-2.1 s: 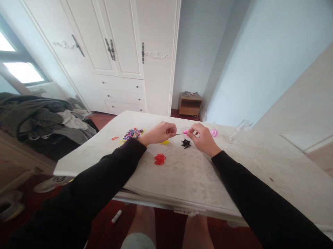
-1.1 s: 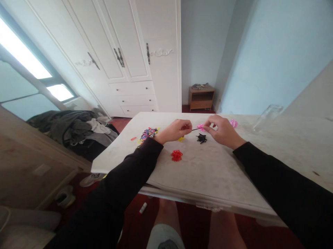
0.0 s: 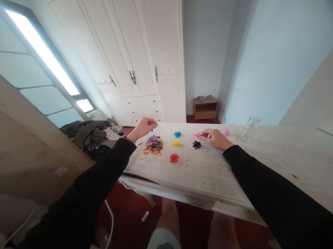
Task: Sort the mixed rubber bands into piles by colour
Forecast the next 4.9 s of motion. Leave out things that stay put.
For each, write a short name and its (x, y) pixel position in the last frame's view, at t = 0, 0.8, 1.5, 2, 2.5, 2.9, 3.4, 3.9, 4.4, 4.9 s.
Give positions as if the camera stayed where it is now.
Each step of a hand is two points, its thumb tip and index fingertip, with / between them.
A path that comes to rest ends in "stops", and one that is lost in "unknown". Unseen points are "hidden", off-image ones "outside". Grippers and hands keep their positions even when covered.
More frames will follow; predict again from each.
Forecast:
left hand: (157, 126)/(157, 127) (150, 139)/(150, 139) (152, 139)/(152, 138) (164, 140)/(165, 139) (193, 136)/(191, 134) (193, 138)/(190, 137) (194, 140)/(191, 137) (193, 137)/(189, 136) (191, 133)/(191, 131) (193, 136)/(194, 135)
right hand: (200, 137)/(200, 138) (202, 138)/(201, 139) (203, 139)/(201, 140) (202, 139)/(201, 140) (198, 135)/(199, 136) (192, 139)/(193, 139) (193, 137)/(193, 138) (195, 135)/(196, 137) stops

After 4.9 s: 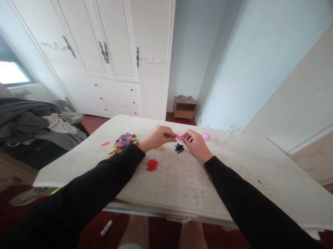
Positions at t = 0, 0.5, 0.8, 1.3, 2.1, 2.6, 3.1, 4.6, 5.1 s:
black rubber band: (177, 138) (178, 138) (178, 138) (178, 138) (182, 133) (180, 144) hidden hidden hidden
pink rubber band: hidden hidden hidden hidden hidden hidden (179, 137) (178, 137) (189, 131)
left hand: (178, 140)/(178, 138) (175, 139)/(176, 140) (174, 138)/(176, 139) (174, 138)/(175, 139) (170, 134)/(171, 136) (176, 132)/(176, 131) (179, 138)/(182, 133) (176, 138)/(175, 139) (172, 135)/(171, 137)
right hand: (181, 137)/(183, 140) (179, 138)/(180, 138) (178, 138)/(178, 137) (179, 138)/(180, 139) (188, 134)/(188, 135) (183, 143)/(182, 145) (179, 139)/(178, 138) (179, 136)/(181, 138) (190, 130)/(192, 132)

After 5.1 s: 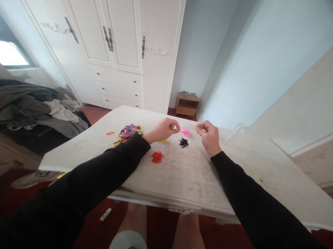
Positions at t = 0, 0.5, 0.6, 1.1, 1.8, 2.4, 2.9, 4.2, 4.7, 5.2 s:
pink rubber band: (196, 127) (189, 132) (189, 133) hidden hidden hidden hidden hidden hidden hidden
pink rubber band: hidden hidden hidden hidden hidden (184, 131) (203, 123) (194, 130) hidden hidden
left hand: (179, 130)/(177, 132) (174, 129)/(179, 126) (174, 131)/(179, 126) (182, 133)/(185, 127) (185, 137)/(189, 128) (185, 132)/(181, 132) (180, 128)/(176, 129) (165, 124)/(164, 126) (145, 104)/(145, 106) (121, 133)/(121, 131)
right hand: (197, 126)/(199, 128) (192, 132)/(192, 133) (191, 132)/(191, 133) (183, 135)/(183, 135) (181, 133)/(182, 136) (186, 129)/(185, 133) (203, 123)/(203, 126) (195, 130)/(195, 133) stops

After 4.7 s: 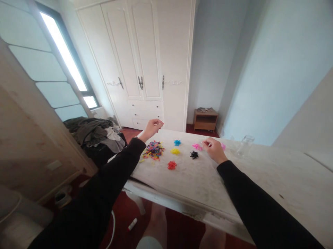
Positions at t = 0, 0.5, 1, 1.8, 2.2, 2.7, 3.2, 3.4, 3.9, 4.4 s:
left hand: (163, 126)/(163, 127) (147, 147)/(148, 146) (143, 145)/(143, 145) (139, 150)/(140, 149) (142, 147)/(141, 146) (145, 146)/(144, 146) (147, 144)/(147, 143) (147, 145)/(150, 144) (148, 144)/(147, 144) (145, 144)/(145, 142)

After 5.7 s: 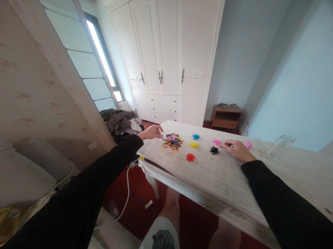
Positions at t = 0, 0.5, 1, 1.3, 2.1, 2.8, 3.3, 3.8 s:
left hand: (161, 138)/(162, 134) (161, 136)/(162, 134) (161, 136)/(163, 134) (163, 142)/(164, 141) (162, 149)/(165, 146) (162, 150)/(159, 149) (167, 147)/(163, 147) (165, 145)/(163, 146)

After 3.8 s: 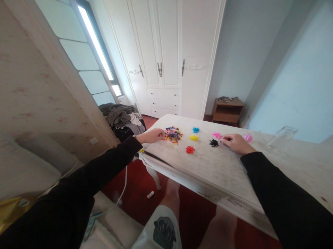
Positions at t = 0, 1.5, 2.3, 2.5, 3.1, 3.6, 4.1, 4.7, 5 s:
red rubber band: hidden (213, 132) (213, 131) (214, 131) (214, 131) (215, 131) (216, 126) (205, 135) (193, 143)
left hand: (164, 138)/(162, 139) (214, 133)/(210, 133) (213, 130)/(210, 127) (211, 127)/(213, 123) (208, 126)/(204, 128) (213, 131)/(211, 131) (203, 127)/(203, 128) (205, 124)/(206, 124) (204, 123)/(205, 123)
right hand: (220, 140)/(220, 142) (214, 133)/(214, 134) (217, 132)/(216, 132) (217, 132)/(217, 133) (216, 131)/(216, 133) (217, 131)/(217, 132) (228, 126)/(229, 128) (208, 135)/(208, 136) (196, 143)/(196, 145)

